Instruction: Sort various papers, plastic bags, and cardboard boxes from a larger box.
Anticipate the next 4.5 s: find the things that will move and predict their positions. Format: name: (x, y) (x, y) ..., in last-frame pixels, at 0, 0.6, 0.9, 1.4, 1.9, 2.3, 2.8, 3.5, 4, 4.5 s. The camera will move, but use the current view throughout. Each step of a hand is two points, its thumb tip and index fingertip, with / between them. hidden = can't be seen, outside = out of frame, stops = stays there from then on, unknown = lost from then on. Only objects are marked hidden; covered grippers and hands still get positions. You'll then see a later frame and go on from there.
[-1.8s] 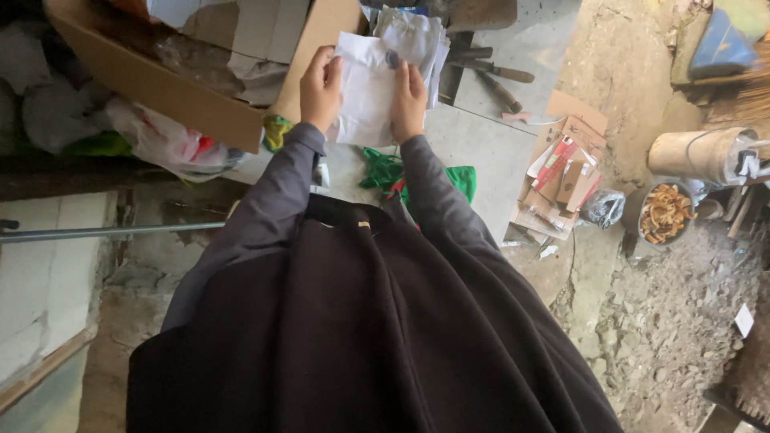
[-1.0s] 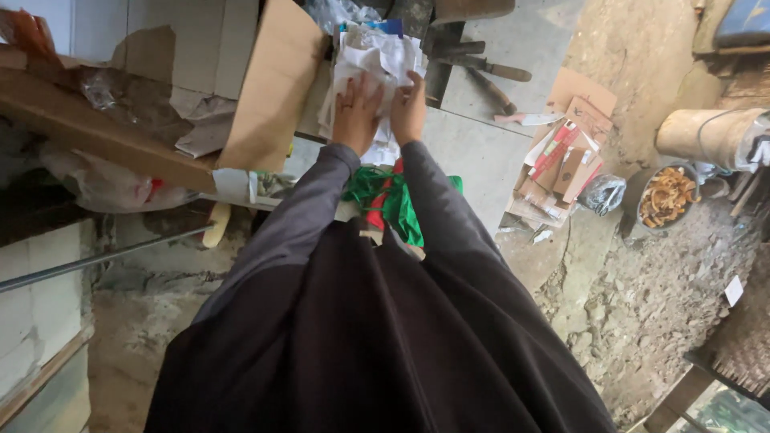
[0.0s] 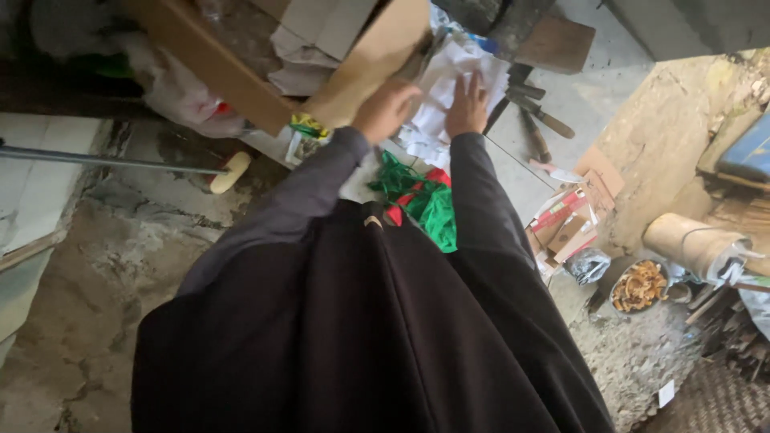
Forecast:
creased white printed sheet: (301, 58) (286, 44) (282, 42) outside (292, 10) (330, 28) (334, 35) (429, 89) (467, 79) (464, 82)
crumpled white lined sheet: hidden hidden hidden hidden hidden (282, 18) outside stops
left hand: (408, 104)/(418, 91) (298, 66)/(300, 48) (294, 72)/(302, 39) outside (317, 38)/outside (321, 25)/outside (355, 25)/outside (422, 51)/(416, 51) (443, 119)/(456, 86) (429, 133)/(454, 90)
right hand: (443, 107)/(459, 71) (304, 82)/(308, 70) (313, 66)/(308, 52) (326, 9)/(303, 0) (326, 22)/(361, 2) (384, 29)/(381, 11) (388, 41)/(386, 43) (463, 93)/(466, 93) (470, 99)/(476, 99) (440, 121)/(447, 88)

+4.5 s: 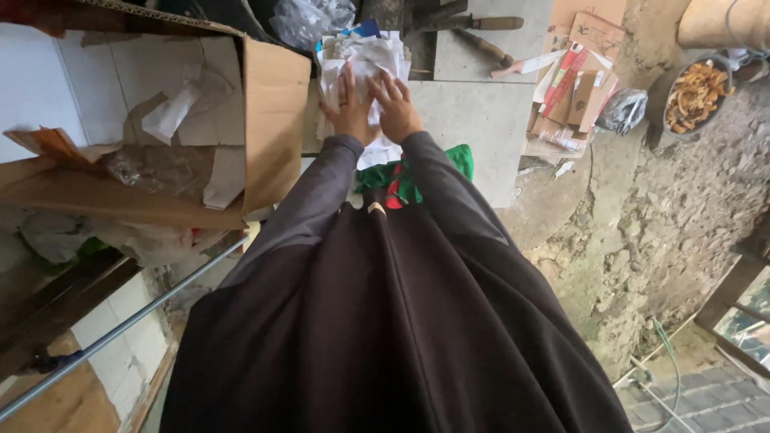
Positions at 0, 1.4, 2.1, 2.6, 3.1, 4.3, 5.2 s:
crumpled white lined sheet: (172, 111) (201, 117) (260, 146) (328, 140) (363, 116) (357, 104) (357, 104)
left hand: (380, 128)/(377, 75) (207, 112)/(179, 109) (238, 115)/(242, 95) (303, 108)/(311, 106) (349, 102)/(331, 81) (289, 103)/(283, 86) (231, 146)/(221, 138)
right hand: (383, 112)/(368, 82) (227, 131)/(226, 91) (261, 104)/(261, 104) (351, 101)/(358, 104) (387, 79)/(391, 80) (374, 84)/(382, 60) (238, 160)/(220, 142)

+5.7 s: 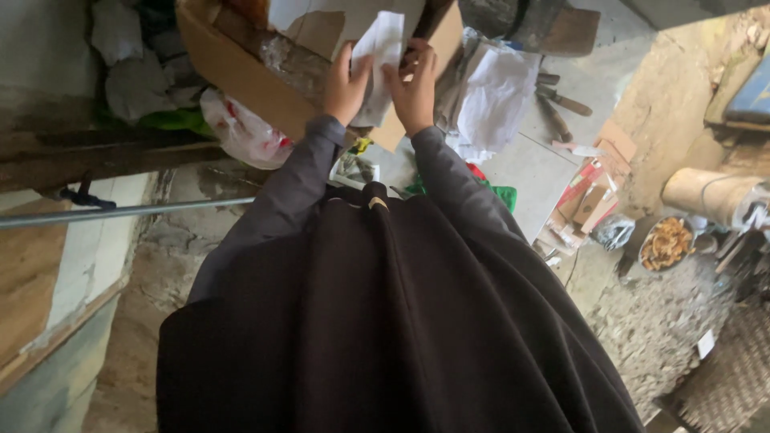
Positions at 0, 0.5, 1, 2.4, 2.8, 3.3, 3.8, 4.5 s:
folded white paper sheet: (378, 66) (461, 98) (488, 96) (497, 116) stops
white cardboard piece with orange tape: (325, 24) (325, 24) (325, 24) (325, 24) (332, 35) (354, 50) (417, 113) (580, 317)
left hand: (372, 55)/(362, 39) (447, 72)/(451, 55) (461, 123)/(487, 109) (369, 81)/(359, 71) (364, 79)/(368, 76) (367, 102)/(370, 97) (313, 50)/(307, 47) (554, 198)/(550, 183)
right hand: (387, 65)/(404, 40) (477, 102)/(486, 91) (495, 127)/(503, 105) (384, 78)/(385, 51) (378, 93)/(369, 72) (419, 70)/(459, 27) (476, 146)/(494, 119) (560, 319)/(587, 323)

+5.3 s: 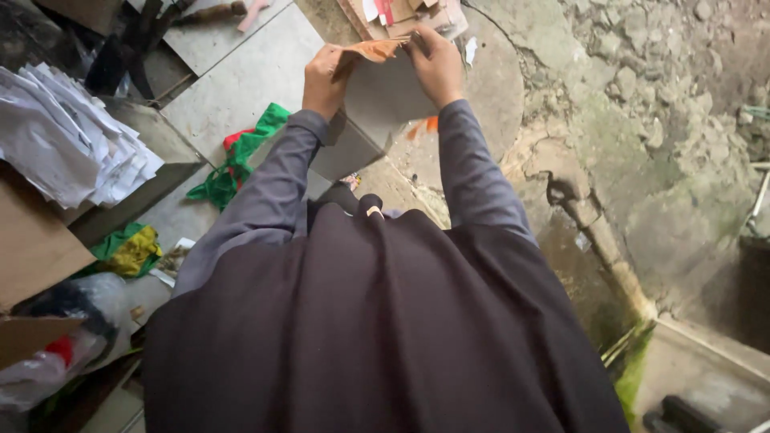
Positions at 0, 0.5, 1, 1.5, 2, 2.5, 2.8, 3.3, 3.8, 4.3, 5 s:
white cardboard piece with orange tape: (375, 96) (318, 54) (265, 117) (262, 115) (264, 115) (262, 114) (213, 92) (194, 99) (194, 62) (211, 48) (257, 47)
knife with pink handle: (254, 12) (254, 12) (254, 12) (254, 12) (276, 16) (251, 13) (263, 41) (286, 83) (279, 71) (297, 28) outside
left hand: (352, 64)/(355, 52) (285, 63)/(275, 63) (263, 88)/(266, 82) (260, 86)/(252, 83) (264, 88)/(256, 87) (265, 88)/(257, 90) (260, 68)/(240, 69) (252, 64)/(231, 57) (248, 54)/(219, 44) (245, 43)/(224, 33) (278, 39)/(254, 32)
right hand: (406, 41)/(408, 32) (364, 40)/(344, 20) (314, 66)/(285, 61) (291, 37)/(273, 18) (289, 50)/(287, 42) (300, 48)/(283, 29) (337, 83)/(292, 50) (336, 102)/(292, 67) (323, 92)/(282, 55) (344, 62)/(303, 47) (324, 14)/outside

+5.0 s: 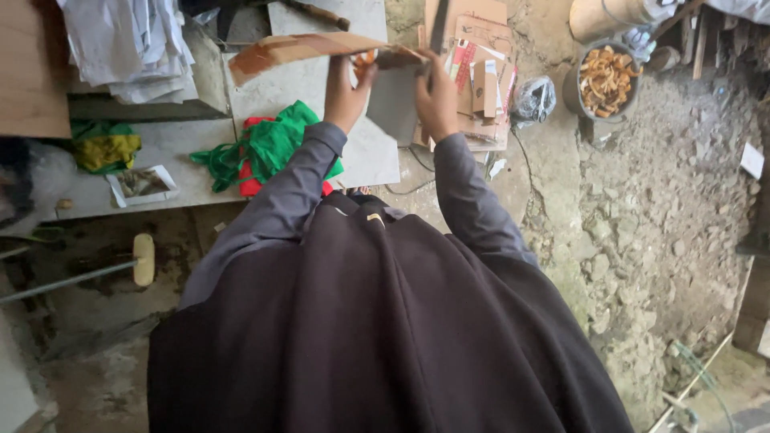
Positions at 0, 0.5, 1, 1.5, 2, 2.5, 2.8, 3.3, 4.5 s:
white cardboard piece with orange tape: (349, 58) (394, 102) (459, 111) (469, 130) (464, 87) stops
knife with pink handle: (438, 30) (503, 77) (538, 101) (559, 117) (548, 112) (542, 117) (509, 108) (400, 155) (70, 187)
left hand: (374, 66)/(359, 49) (399, 79)/(355, 43) (477, 108)/(446, 80) (485, 133)/(465, 110) (483, 127)/(467, 110) (468, 136)/(450, 123) (444, 136)/(422, 125) (357, 171)/(329, 168) (114, 210)/(102, 205)
right hand: (423, 72)/(424, 47) (434, 116)/(430, 101) (499, 137)/(493, 128) (508, 146)/(510, 143) (520, 133)/(526, 124) (504, 140)/(505, 130) (480, 134)/(480, 109) (397, 159)/(386, 127) (146, 172)/(101, 140)

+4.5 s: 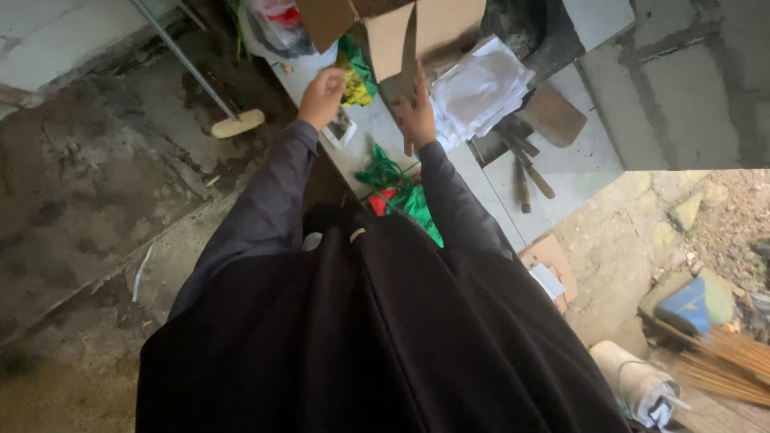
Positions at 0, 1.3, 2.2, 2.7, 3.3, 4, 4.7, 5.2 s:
knife with pink handle: (409, 66) outside outside (525, 127) (562, 376) outside outside outside
clear plastic bag: hidden outside outside (497, 84) (531, 307) (565, 414) outside outside
left hand: (345, 83)/(343, 71) outside (382, 8)/outside (471, 85)/(491, 34) (517, 307)/(543, 307) (544, 378)/(571, 377) outside outside
right hand: (403, 102)/(421, 61) outside outside (488, 128)/(482, 123) (538, 360)/(554, 353) outside outside outside

